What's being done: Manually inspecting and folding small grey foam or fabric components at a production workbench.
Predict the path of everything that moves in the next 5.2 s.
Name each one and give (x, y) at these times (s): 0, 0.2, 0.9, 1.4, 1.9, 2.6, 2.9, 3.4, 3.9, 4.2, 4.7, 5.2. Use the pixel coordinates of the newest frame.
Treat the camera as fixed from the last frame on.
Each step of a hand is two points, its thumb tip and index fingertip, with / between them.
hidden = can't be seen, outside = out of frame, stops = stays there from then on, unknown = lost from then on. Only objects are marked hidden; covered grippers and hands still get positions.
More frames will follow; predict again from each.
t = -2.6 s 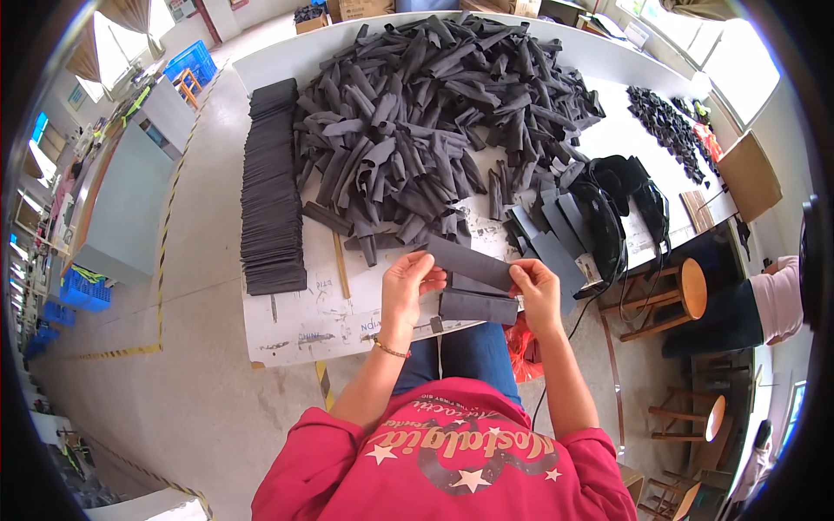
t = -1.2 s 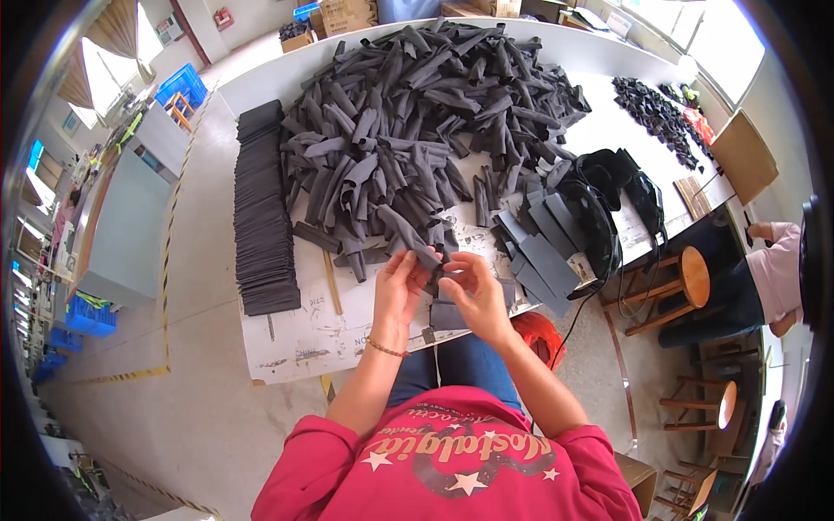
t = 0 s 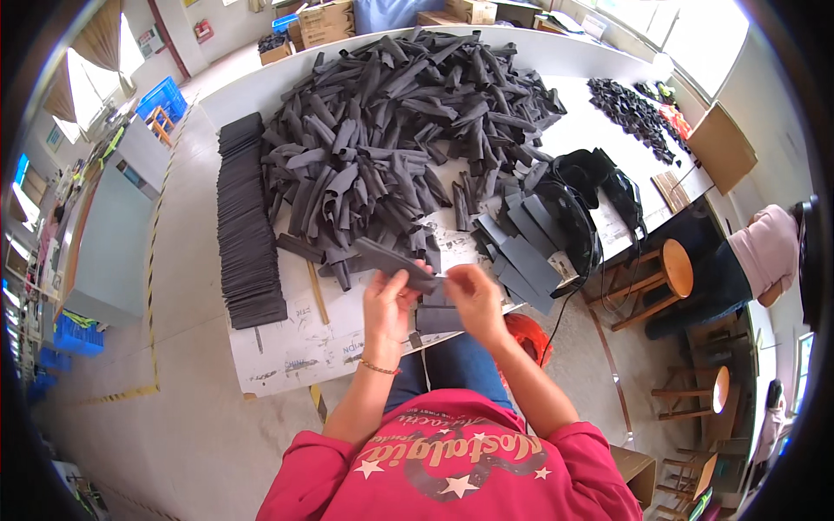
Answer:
flat dark grey insert strip: hidden hidden hidden hidden hidden hidden hidden (482, 281) (464, 290) (475, 288) (472, 289) hidden
right hand: (456, 279)/(454, 270) (522, 269)/(533, 259) (528, 243)/(531, 236) (508, 251)/(516, 239) (482, 250)/(480, 245) (432, 300)/(440, 279) (434, 300)/(443, 280) (473, 298)/(476, 269) (452, 301)/(446, 282) (454, 297)/(450, 275) (453, 298)/(452, 272) (446, 299)/(446, 283)

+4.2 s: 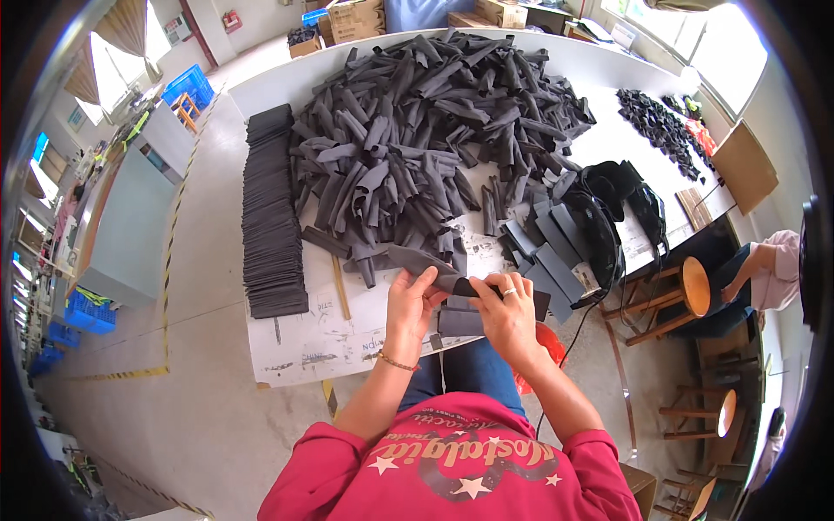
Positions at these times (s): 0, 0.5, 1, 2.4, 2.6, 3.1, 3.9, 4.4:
grey fabric sleeve: (425, 267) (422, 266) (419, 271) (416, 265) (408, 264) (419, 268) (403, 261) (415, 261)
left hand: (431, 267)/(433, 261) (439, 272)/(429, 262) (433, 269)/(423, 264) (443, 261)/(453, 255) (430, 258)/(445, 250) (416, 240)/(431, 233) (420, 248)/(431, 239) (420, 240)/(433, 234)
right hand: (476, 302)/(474, 280) (475, 303)/(476, 277) (468, 303)/(469, 287) (446, 299)/(453, 291) (446, 293)/(452, 286) (452, 308)/(467, 290) (435, 305)/(450, 289) (449, 310)/(465, 290)

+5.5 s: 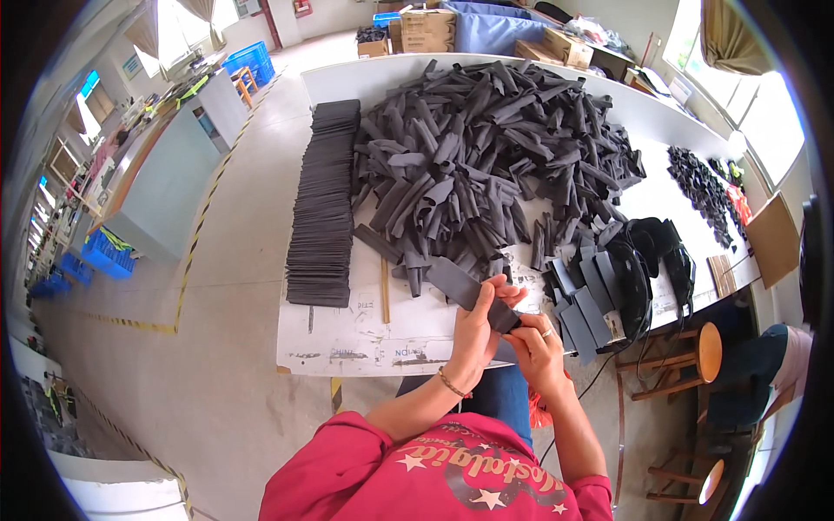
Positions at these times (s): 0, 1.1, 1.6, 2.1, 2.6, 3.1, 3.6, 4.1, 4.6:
grey fabric sleeve: (472, 293) (463, 290) (457, 290) (472, 303) (526, 327) (516, 330) stops
flat dark grey insert strip: hidden hidden hidden hidden hidden (568, 321) (562, 323) (550, 315) (523, 319)
left hand: (484, 284)/(500, 277) (473, 279)/(495, 274) (467, 275)/(488, 268) (441, 274)/(454, 267) (453, 268)/(454, 267) (472, 281)/(474, 275) (475, 298)/(480, 283) (456, 271)/(453, 268) (460, 284)/(462, 277)
right hand: (508, 338)/(517, 333) (499, 331)/(506, 323) (505, 313)/(509, 311) (508, 318)/(513, 315) (558, 325)/(558, 327) (571, 337)/(581, 325) (572, 335)/(576, 329) (549, 326)/(560, 313) (518, 336)/(530, 318)

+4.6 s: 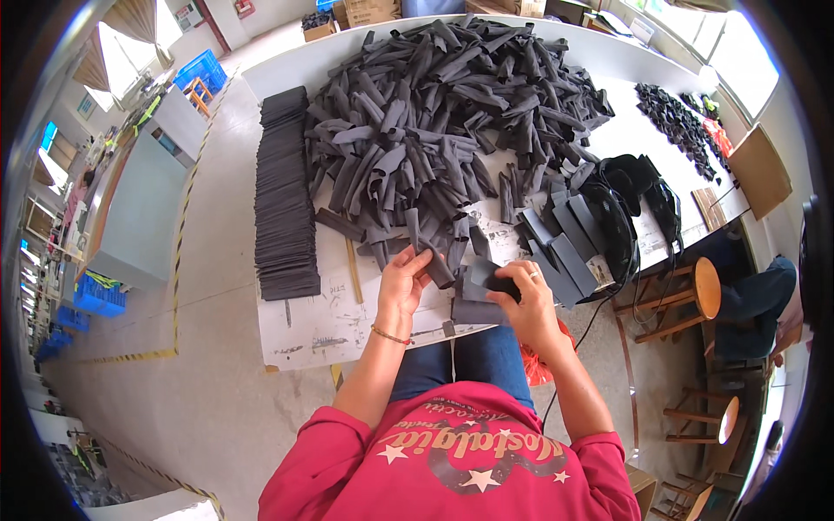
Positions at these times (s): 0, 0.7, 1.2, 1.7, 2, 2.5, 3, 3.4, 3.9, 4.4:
flat dark grey insert strip: (495, 279) (471, 287) (470, 296) (506, 280) (508, 283) (520, 284) hidden hidden hidden hidden
left hand: (427, 252)/(428, 244) (441, 250)/(445, 249) (411, 246)/(435, 239) (422, 238)/(433, 235) (431, 240)/(441, 238) (437, 244)/(448, 241) (455, 253)/(467, 241) (442, 251)/(458, 243) (445, 252)/(460, 242) (433, 243)/(451, 232)
right hand: (494, 296)/(503, 276) (461, 303)/(467, 276) (461, 312)/(465, 282) (499, 299)/(507, 268) (494, 294)/(494, 274) (499, 286)/(497, 270) (470, 295)/(480, 269) (474, 301)/(486, 282) (478, 305)/(484, 285) (481, 294)/(486, 287)

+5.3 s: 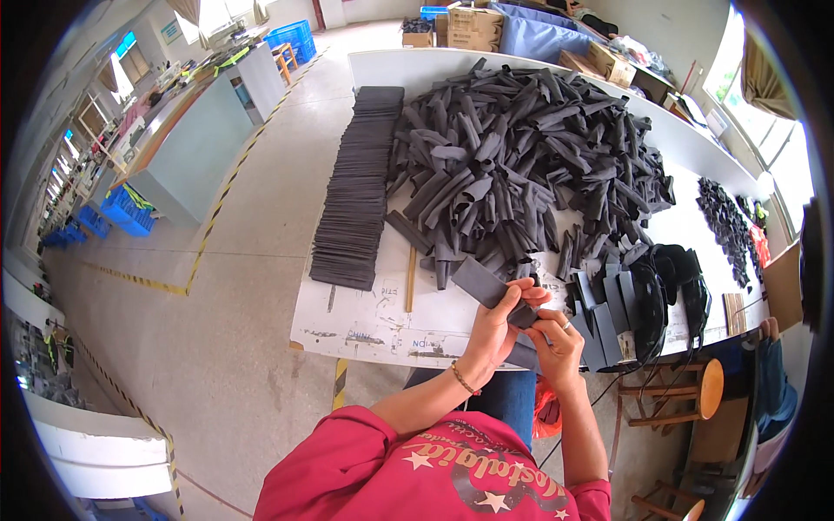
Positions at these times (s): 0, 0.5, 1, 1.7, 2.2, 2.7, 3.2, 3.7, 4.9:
grey fabric sleeve: (495, 293) (503, 289) (605, 286) (584, 328) (579, 340) (585, 335) stops
grey fabric sleeve: hidden hidden hidden hidden hidden hidden (487, 251) (486, 270) (509, 288)
flat dark grey insert strip: hidden hidden hidden hidden hidden (581, 338) (577, 340) (581, 339) (561, 338)
left hand: (513, 287)/(529, 281) (501, 279)/(523, 275) (491, 274)/(512, 265) (459, 261)/(471, 260) (503, 317)/(503, 307) (505, 234)/(500, 240) (498, 256)/(498, 254) (484, 267)/(494, 260) (511, 282)/(513, 276)
right hand: (529, 330)/(535, 327) (524, 331)/(531, 325) (544, 309)/(534, 306) (578, 339)/(575, 343) (560, 351)/(558, 354) (591, 344)/(597, 341) (595, 336)/(602, 329) (597, 331)/(602, 326) (544, 344)/(551, 327)

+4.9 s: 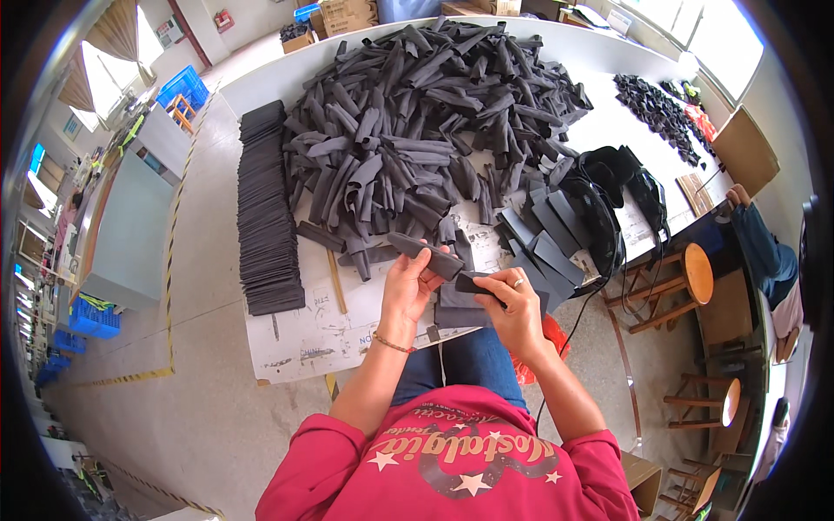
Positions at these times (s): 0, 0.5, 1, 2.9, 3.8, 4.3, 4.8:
grey fabric sleeve: (426, 255) (430, 255) (432, 259) (399, 264) (397, 265) (408, 262) (401, 266)
left hand: (425, 250)/(427, 242) (428, 249)/(430, 246) (435, 255)/(428, 243) (427, 260)/(442, 252) (427, 260)/(442, 251) (401, 247)/(419, 235) (383, 235)/(398, 236)
right hand: (480, 300)/(479, 280) (483, 294)/(481, 278) (486, 289)/(484, 269) (455, 302)/(454, 280) (457, 300)/(460, 286) (462, 299)/(469, 292) (464, 307)/(470, 299)

